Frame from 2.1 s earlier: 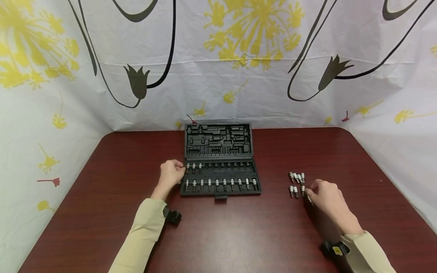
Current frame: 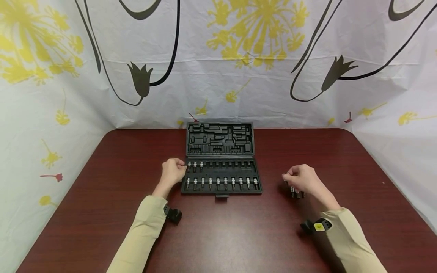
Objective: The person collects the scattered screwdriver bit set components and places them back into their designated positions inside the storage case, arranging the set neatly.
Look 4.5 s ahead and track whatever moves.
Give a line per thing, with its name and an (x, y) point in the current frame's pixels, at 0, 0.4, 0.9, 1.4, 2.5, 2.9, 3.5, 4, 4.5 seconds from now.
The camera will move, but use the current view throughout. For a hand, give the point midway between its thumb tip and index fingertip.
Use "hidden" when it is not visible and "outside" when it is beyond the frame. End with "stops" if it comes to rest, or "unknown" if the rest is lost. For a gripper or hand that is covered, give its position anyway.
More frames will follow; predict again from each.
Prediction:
silver screwdriver bit socket: (286, 183) (272, 176) (254, 173) (240, 168) (210, 163) stops
right hand: (290, 179) (277, 173) (259, 169) (245, 166) (214, 163) (211, 163) (213, 163) (215, 165) (216, 161)

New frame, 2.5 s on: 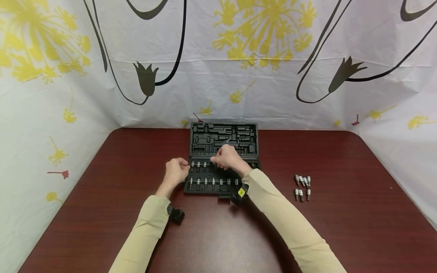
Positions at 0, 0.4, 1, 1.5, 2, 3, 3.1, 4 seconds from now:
right hand: (218, 163) (214, 164) (216, 163) (218, 165) (220, 162) (244, 162) (247, 163) (274, 167)

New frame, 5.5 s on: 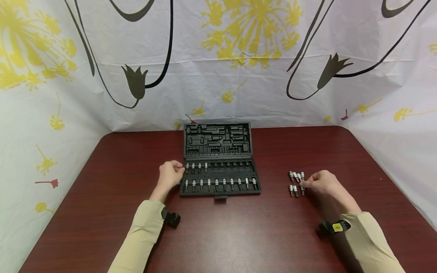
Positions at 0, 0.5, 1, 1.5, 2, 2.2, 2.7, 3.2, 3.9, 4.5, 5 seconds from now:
silver screwdriver bit socket: (302, 190) (303, 191) (298, 185) (283, 177) (265, 171) (259, 169) (251, 167) (239, 164) (218, 164) (212, 165) (213, 167)
right hand: (309, 187) (309, 190) (305, 183) (291, 174) (271, 168) (265, 167) (257, 165) (246, 161) (225, 160) (217, 163) (218, 166)

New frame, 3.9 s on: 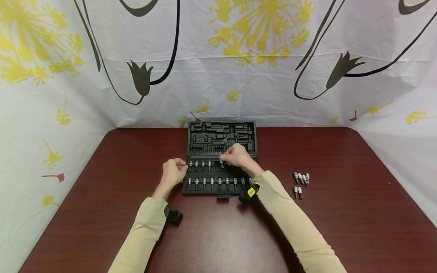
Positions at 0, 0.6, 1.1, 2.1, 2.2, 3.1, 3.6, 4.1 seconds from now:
right hand: (229, 160) (220, 162) (222, 165) (229, 163) (231, 163) (258, 167) (272, 170) (285, 175)

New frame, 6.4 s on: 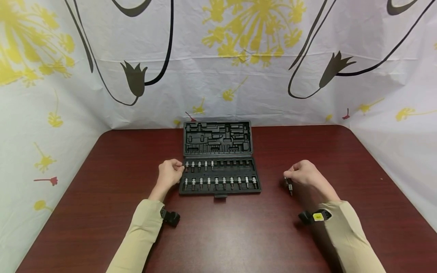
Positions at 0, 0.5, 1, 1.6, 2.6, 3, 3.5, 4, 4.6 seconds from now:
silver screwdriver bit socket: (286, 180) (272, 174) (259, 170) (243, 165) (219, 165) stops
right hand: (292, 177) (279, 170) (266, 167) (250, 162) (226, 162) (223, 164) (225, 164) (227, 162) (240, 162)

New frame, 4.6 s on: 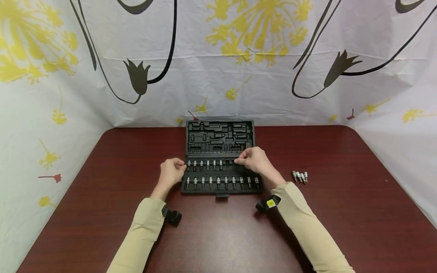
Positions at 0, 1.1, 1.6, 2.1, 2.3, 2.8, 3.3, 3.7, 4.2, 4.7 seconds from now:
silver screwdriver bit socket: (293, 189) (293, 189) (293, 189) (293, 189) (293, 190) (294, 191) (290, 188) (283, 183) (273, 177) (263, 173)
right hand: (242, 162) (276, 170) (289, 177) (298, 186) (299, 189) (298, 191) (297, 185) (288, 180) (279, 175) (269, 170)

